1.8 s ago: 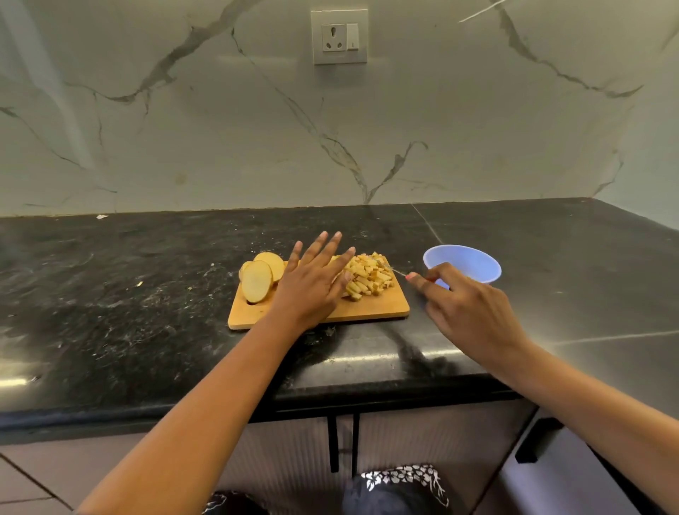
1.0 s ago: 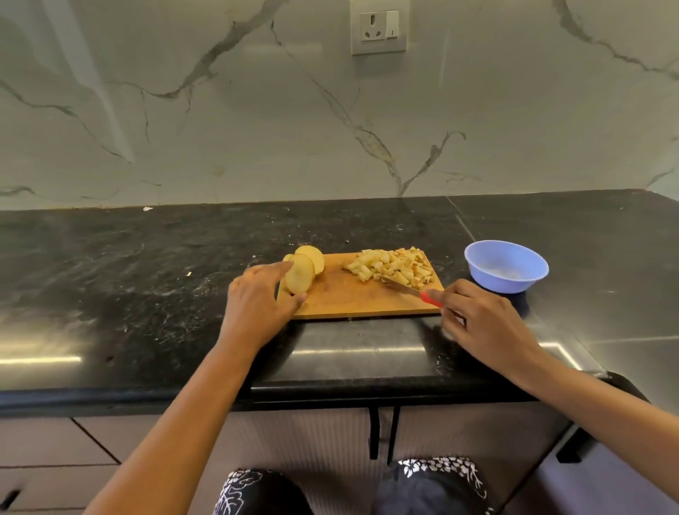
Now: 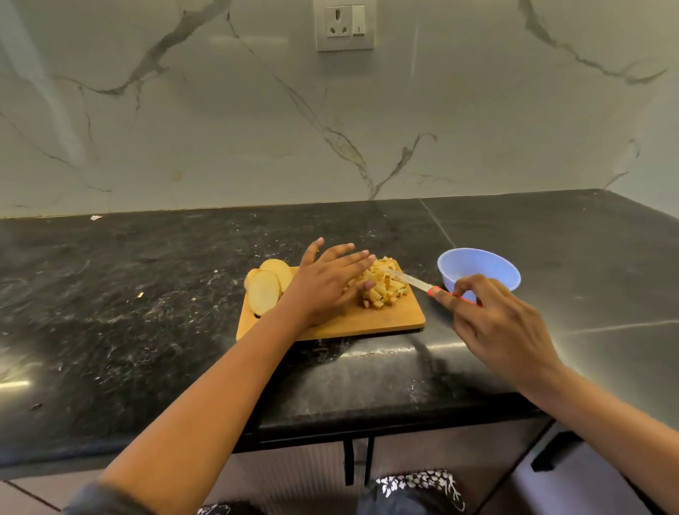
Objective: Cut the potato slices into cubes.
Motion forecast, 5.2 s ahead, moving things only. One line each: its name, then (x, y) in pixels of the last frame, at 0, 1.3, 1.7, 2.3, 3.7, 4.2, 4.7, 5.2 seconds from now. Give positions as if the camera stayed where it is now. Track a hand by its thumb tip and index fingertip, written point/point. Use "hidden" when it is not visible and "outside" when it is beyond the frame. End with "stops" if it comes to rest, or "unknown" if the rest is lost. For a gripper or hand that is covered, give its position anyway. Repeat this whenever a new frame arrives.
red-handled knife: (431, 289) (360, 315) (362, 308) (356, 304) (344, 298) (402, 274) (424, 280) (363, 295)
oval potato slice: (263, 292) (264, 293) (269, 298) (316, 313) (317, 302) stops
pile of diced potato: (383, 282) (356, 280) (356, 280) (356, 280) (356, 280) (373, 280) (384, 282) (355, 274)
left hand: (371, 279)/(374, 253) (277, 311)/(263, 256) (284, 320)/(273, 257) (320, 332)/(311, 294) (316, 311)/(320, 293) (353, 282)/(361, 244) (361, 274)/(372, 251) (326, 315)/(323, 294)
right hand: (461, 305)/(436, 286) (382, 329)/(364, 306) (381, 328)/(367, 303) (376, 323)/(361, 303) (356, 296)/(333, 280) (450, 289)/(410, 273) (466, 298)/(433, 276) (378, 297)/(358, 281)

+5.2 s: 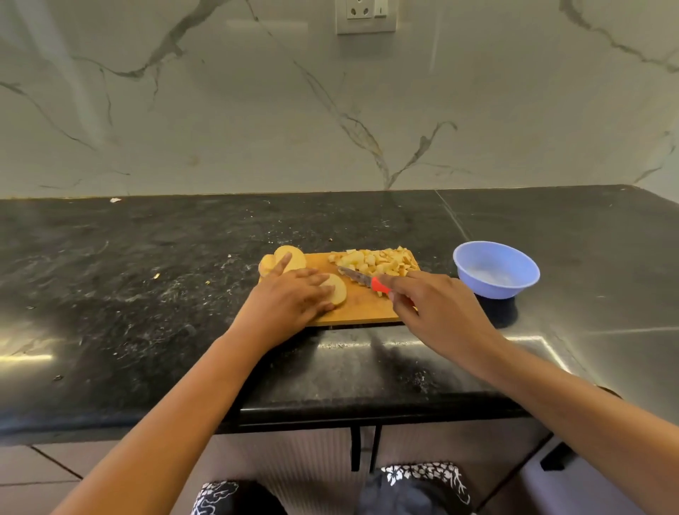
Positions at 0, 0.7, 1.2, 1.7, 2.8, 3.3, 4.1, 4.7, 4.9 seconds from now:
red-handled knife: (376, 284) (348, 280) (389, 313) (352, 281) (358, 287) (342, 286) (350, 301) (387, 302) (354, 289)
left hand: (338, 302)/(335, 282) (338, 294)/(337, 272) (338, 297)/(333, 276) (333, 298)/(330, 280) (327, 300)/(324, 285) (329, 298)/(321, 291) (328, 298)/(324, 286) (326, 299)/(323, 278) (323, 304)/(324, 284)
right hand: (391, 286)/(371, 270) (356, 278)/(338, 260) (401, 316)/(373, 292) (367, 277)/(344, 263) (371, 284)/(344, 267) (353, 284)/(332, 271) (360, 301)/(338, 294) (401, 300)/(368, 280) (368, 285)/(340, 267)

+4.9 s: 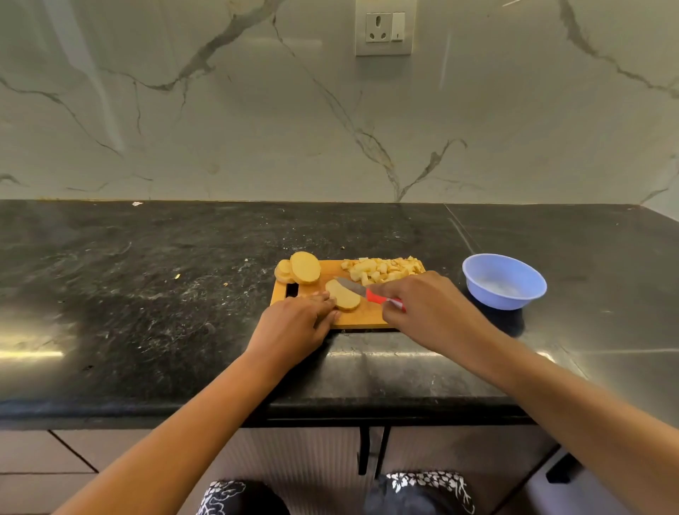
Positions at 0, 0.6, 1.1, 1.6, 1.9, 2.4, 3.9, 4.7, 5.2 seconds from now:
red-handled knife: (369, 294) (356, 307) (411, 325) (416, 307) (415, 309) (415, 311) (387, 314) (389, 317) (392, 303)
left hand: (338, 308)/(338, 289) (336, 305)/(339, 289) (340, 303)/(342, 284) (339, 304)/(362, 282) (349, 305)/(366, 287) (334, 302)/(362, 284) (336, 314)/(316, 288) (329, 309)/(322, 279) (333, 312)/(327, 281)
right hand: (383, 290)/(356, 272) (362, 307)/(348, 300) (429, 333)/(396, 309) (431, 319)/(408, 294) (428, 323)/(407, 297) (429, 320)/(408, 296) (393, 320)/(376, 292) (395, 321)/(378, 290) (418, 325)/(399, 305)

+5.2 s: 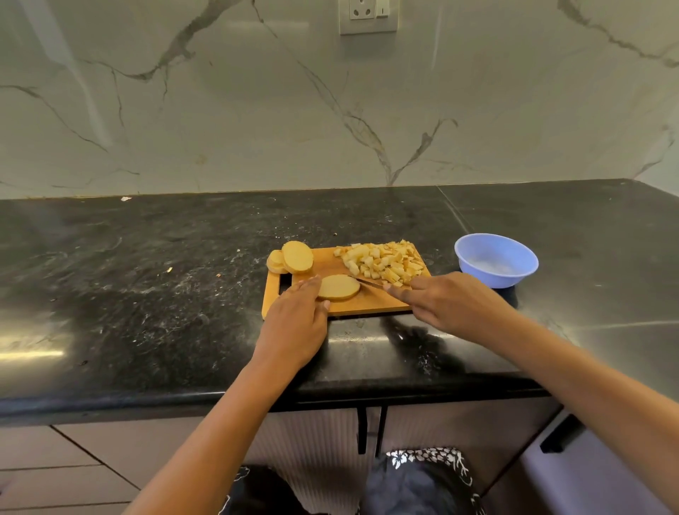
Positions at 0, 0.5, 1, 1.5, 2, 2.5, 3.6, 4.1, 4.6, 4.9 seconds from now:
red-handled knife: (384, 287) (378, 293) (368, 300) (374, 285) (376, 289) (375, 288) (375, 296) (354, 287) (367, 302) (356, 286)
left hand: (326, 298)/(319, 267) (342, 288)/(339, 265) (344, 286)/(342, 264) (342, 288)/(336, 268) (348, 288)/(337, 264) (328, 288)/(331, 266) (331, 287)/(324, 262) (334, 282)/(334, 260) (334, 282)/(333, 262) (333, 285)/(332, 270)
right hand: (411, 306)/(391, 288) (388, 294)/(368, 274) (374, 312)/(360, 278) (382, 295)/(367, 266) (387, 294)/(369, 272) (382, 295)/(366, 267) (378, 303)/(364, 271) (362, 296)/(346, 269) (377, 322)/(364, 278) (366, 296)/(352, 266)

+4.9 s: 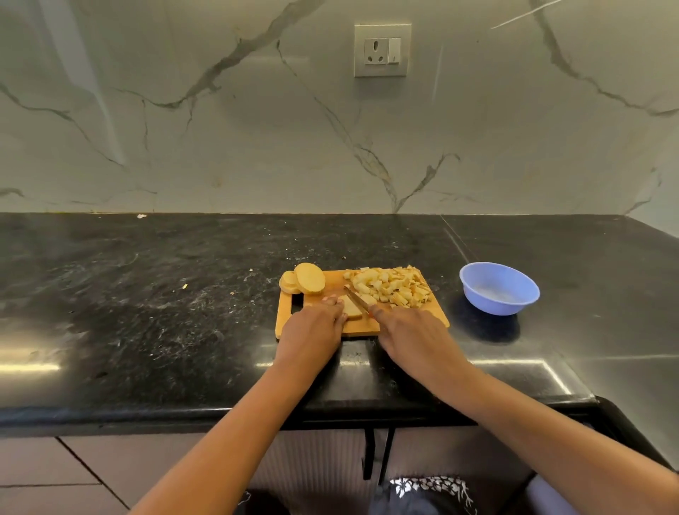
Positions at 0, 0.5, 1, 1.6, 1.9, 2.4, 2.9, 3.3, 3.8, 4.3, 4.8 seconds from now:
red-handled knife: (367, 308) (375, 313) (355, 311) (362, 311) (360, 322) (357, 328) (360, 319) (349, 325) (350, 329) (350, 319) (361, 327)
left hand: (345, 307)/(343, 292) (342, 309)/(341, 297) (344, 306)/(338, 305) (340, 307)/(338, 300) (336, 308)/(334, 302) (337, 304)/(335, 304) (329, 306)/(327, 309) (327, 307)/(326, 316) (329, 305)/(328, 308) (341, 308)/(329, 312) (339, 307)/(329, 308)
right hand: (377, 318)/(364, 289) (387, 315)/(369, 292) (361, 319)/(352, 306) (369, 319)/(358, 288) (366, 322)/(350, 300) (361, 341)/(352, 306) (364, 323)/(352, 297) (353, 326)/(342, 311) (361, 345)/(348, 303) (356, 335)/(349, 304) (380, 365)/(366, 320)

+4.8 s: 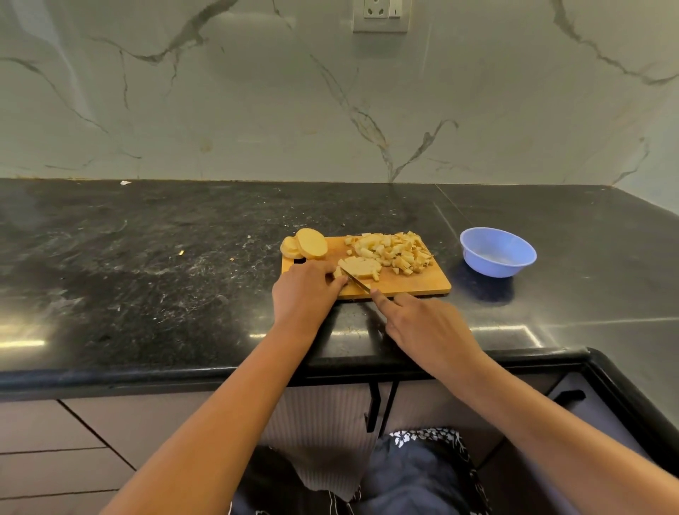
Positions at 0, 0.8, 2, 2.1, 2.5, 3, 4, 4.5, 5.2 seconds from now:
red-handled knife: (367, 289) (376, 289) (423, 258) (424, 261) (397, 290) (424, 267) (458, 266) (394, 276) (387, 267)
oval potato slice: (356, 268) (360, 267) (372, 265) (372, 266) (374, 268) (376, 263) hidden hidden hidden
pile of diced potato: (393, 251) (393, 251) (393, 251) (393, 251) (393, 251) (395, 249) (415, 248) (394, 246) (394, 246)
left hand: (345, 270)/(334, 271) (328, 269)/(327, 255) (359, 267)/(362, 247) (353, 260)/(358, 238) (335, 262)/(343, 242) (366, 279)/(366, 258) (420, 269)/(423, 235) (307, 231)/(306, 207) (303, 239)/(303, 216)
right hand: (386, 325)/(372, 282) (394, 321)/(382, 290) (441, 271)/(424, 252) (440, 277)/(424, 257) (425, 323)/(403, 289) (443, 275)/(426, 257) (474, 271)/(453, 284) (412, 293)/(398, 272) (397, 270)/(385, 251)

